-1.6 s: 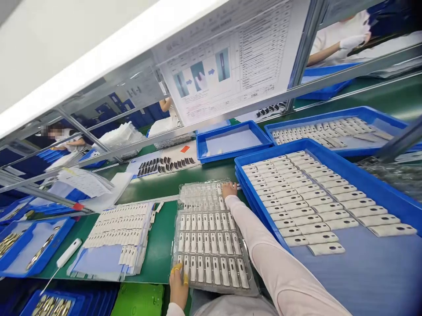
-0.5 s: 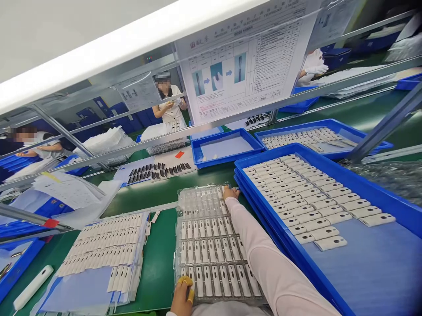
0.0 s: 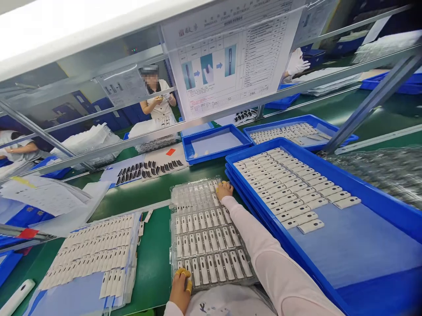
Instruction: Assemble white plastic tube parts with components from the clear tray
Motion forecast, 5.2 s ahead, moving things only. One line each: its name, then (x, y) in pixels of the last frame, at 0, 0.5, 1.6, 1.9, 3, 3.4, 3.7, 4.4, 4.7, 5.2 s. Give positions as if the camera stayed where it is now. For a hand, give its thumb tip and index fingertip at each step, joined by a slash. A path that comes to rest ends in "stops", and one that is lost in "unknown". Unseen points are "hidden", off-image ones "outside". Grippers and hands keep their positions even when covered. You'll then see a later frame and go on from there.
white plastic shell with oval hole: (311, 226) (308, 219) (223, 235) (221, 248) (218, 258) (216, 281) (217, 294) (219, 292) (221, 285) (227, 272)
white plastic shell with oval hole: (306, 218) (306, 213) (232, 265) (239, 260) (227, 260) (229, 285) (230, 297) (232, 296) (234, 289) (237, 278)
left hand: (189, 284)/(189, 277) (188, 275)/(188, 272) (220, 242)/(218, 221) (225, 266)/(226, 234) (223, 280)/(224, 248) (216, 281)/(220, 257) (218, 287)/(223, 263) (220, 286)/(224, 264) (217, 277)/(221, 258) (216, 275)/(222, 254)
right hand: (214, 190)/(217, 185) (305, 211)/(314, 209) (215, 233)/(230, 236) (231, 229)/(235, 224) (225, 239)/(220, 226) (216, 294)/(201, 252) (219, 295)/(201, 261) (216, 300)/(203, 262) (217, 299)/(208, 259) (227, 292)/(219, 293)

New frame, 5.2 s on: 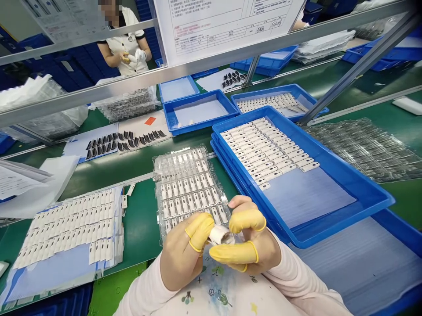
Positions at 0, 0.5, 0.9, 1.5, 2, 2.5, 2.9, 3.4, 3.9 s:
white plastic shell with oval hole: (217, 234) (213, 235) (198, 219) (195, 225) (200, 227) (203, 229) (198, 205) (188, 206) (177, 210)
white plastic shell with oval hole: (226, 239) (225, 238) (218, 212) (213, 226) (217, 224) (220, 225) (212, 200) (204, 185) (196, 164)
left hand: (207, 240)/(215, 222) (208, 237)/(217, 220) (207, 225)/(199, 214) (192, 222)/(208, 212) (195, 224)/(204, 212) (199, 222)/(198, 213) (192, 200)/(192, 194) (188, 197)/(189, 196) (184, 212)/(175, 201)
right hand: (220, 254)/(212, 257) (221, 250)/(210, 217) (210, 221)/(216, 217) (215, 218)/(210, 215) (220, 212)/(212, 214) (219, 209)/(213, 213) (207, 184)/(203, 191) (202, 177)/(202, 181) (191, 164)/(192, 161)

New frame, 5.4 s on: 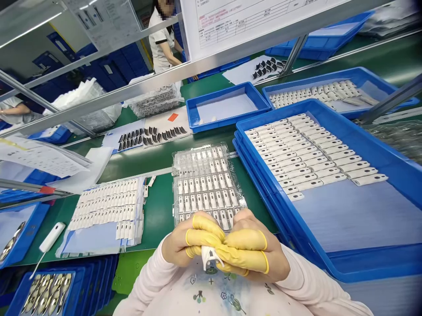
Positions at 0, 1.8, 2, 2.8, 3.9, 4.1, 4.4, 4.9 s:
white plastic shell with oval hole: (295, 197) (295, 197) (295, 197) (307, 197) (224, 223) (218, 222) (225, 236) (220, 233)
white plastic shell with oval hole: (291, 190) (291, 190) (291, 190) (299, 190) (238, 246) (230, 250) (232, 249) (233, 237)

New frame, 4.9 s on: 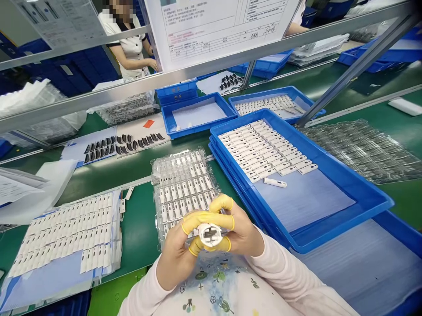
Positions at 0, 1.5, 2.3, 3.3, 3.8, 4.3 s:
white plastic shell with oval hole: (204, 234) (205, 240) (202, 230) (205, 233) (200, 217) (201, 210)
white plastic shell with oval hole: (216, 235) (216, 242) (214, 231) (220, 201) (212, 198) (212, 194)
left hand: (206, 243)/(211, 218) (204, 239)/(210, 222) (207, 240)/(205, 218) (201, 239)/(200, 228) (194, 212)/(197, 207) (197, 207)/(200, 202)
right hand: (209, 249)/(197, 217) (220, 226)/(219, 236) (206, 250)/(198, 220) (206, 207)/(205, 208) (200, 195)/(200, 203) (198, 194)/(198, 196)

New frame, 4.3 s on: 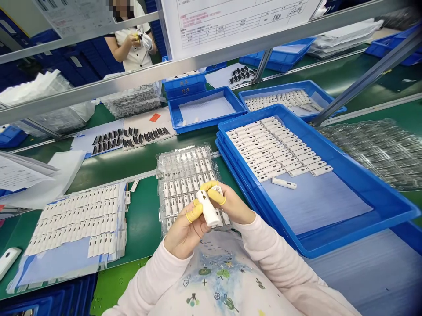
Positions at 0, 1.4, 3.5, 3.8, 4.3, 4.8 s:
white plastic shell with oval hole: (208, 208) (170, 222) hidden hidden hidden hidden
white plastic shell with oval hole: (218, 191) (171, 190) hidden hidden hidden hidden
white plastic shell with oval hole: hidden hidden hidden (310, 172) (301, 174) (295, 172)
left hand: (202, 204)/(205, 199) (174, 216)/(167, 207) (158, 211)/(157, 207) (204, 217)/(201, 211) (201, 215)/(198, 210) (204, 213)/(208, 210)
right hand: (204, 191)/(203, 193) (164, 189)/(165, 189) (288, 178)/(294, 177) (299, 171)/(305, 170) (295, 172)/(301, 171) (283, 170)/(285, 166)

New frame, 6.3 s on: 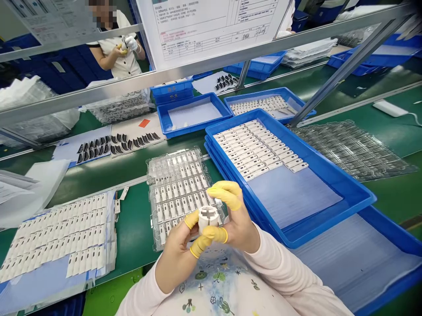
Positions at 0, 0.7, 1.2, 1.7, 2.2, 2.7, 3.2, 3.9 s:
white plastic shell with oval hole: (204, 219) (211, 256) (207, 246) (205, 241) (190, 224) (191, 223) (192, 222) (198, 228)
white plastic shell with oval hole: (214, 219) (224, 258) (219, 249) (216, 243) (215, 217) (204, 223) (204, 221) (210, 225)
left hand: (210, 235)/(212, 213) (210, 252)/(217, 230) (204, 246)/(211, 224) (201, 245)/(208, 222) (200, 232)/(194, 217) (188, 222)/(198, 206) (186, 221)/(196, 205) (190, 221)/(190, 221)
right hand: (205, 234)/(208, 193) (211, 280)/(196, 242) (224, 241)/(198, 235) (215, 258)/(200, 226) (206, 229)/(208, 215) (204, 204)/(199, 214) (205, 203)/(199, 213) (207, 210)/(204, 210)

